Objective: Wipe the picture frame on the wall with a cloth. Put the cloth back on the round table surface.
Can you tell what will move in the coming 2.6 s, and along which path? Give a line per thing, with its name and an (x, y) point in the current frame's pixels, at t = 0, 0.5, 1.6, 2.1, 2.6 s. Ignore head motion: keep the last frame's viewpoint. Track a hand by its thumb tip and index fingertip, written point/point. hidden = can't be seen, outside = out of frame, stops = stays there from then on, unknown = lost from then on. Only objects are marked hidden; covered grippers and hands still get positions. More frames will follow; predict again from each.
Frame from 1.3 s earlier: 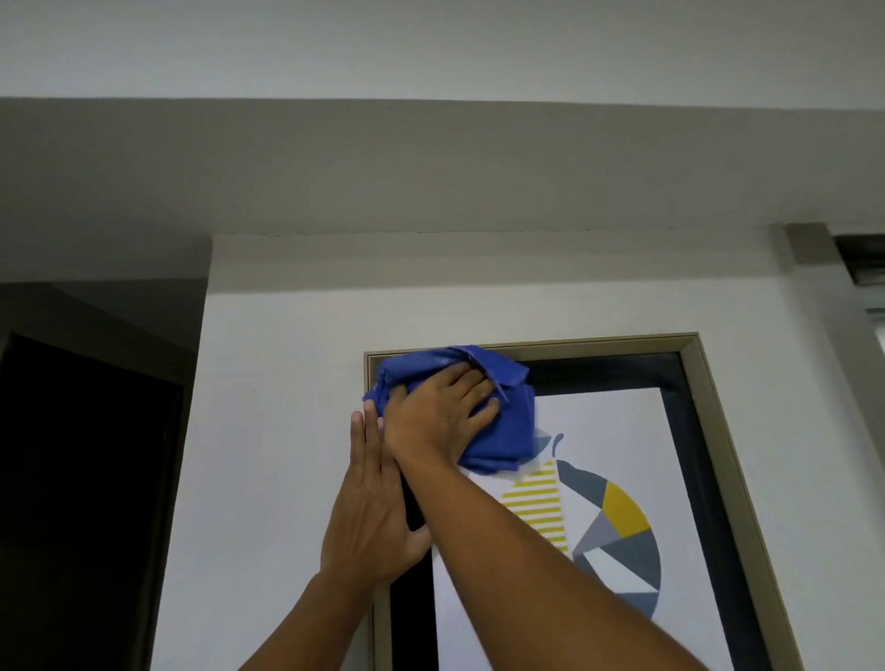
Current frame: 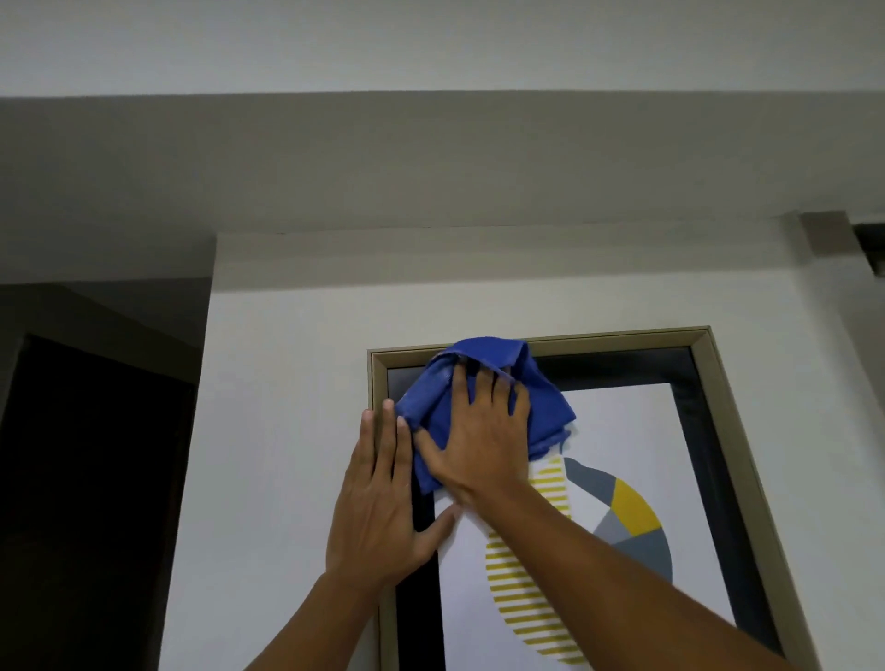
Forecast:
blue cloth: (484, 404) (663, 389) (722, 454) outside hidden
left hand: (455, 502)/(399, 418) (459, 500)/(413, 420) (622, 604)/(594, 503) unknown
right hand: (420, 420)/(468, 366) (605, 372)/(672, 356) (746, 477)/(741, 463) outside unknown

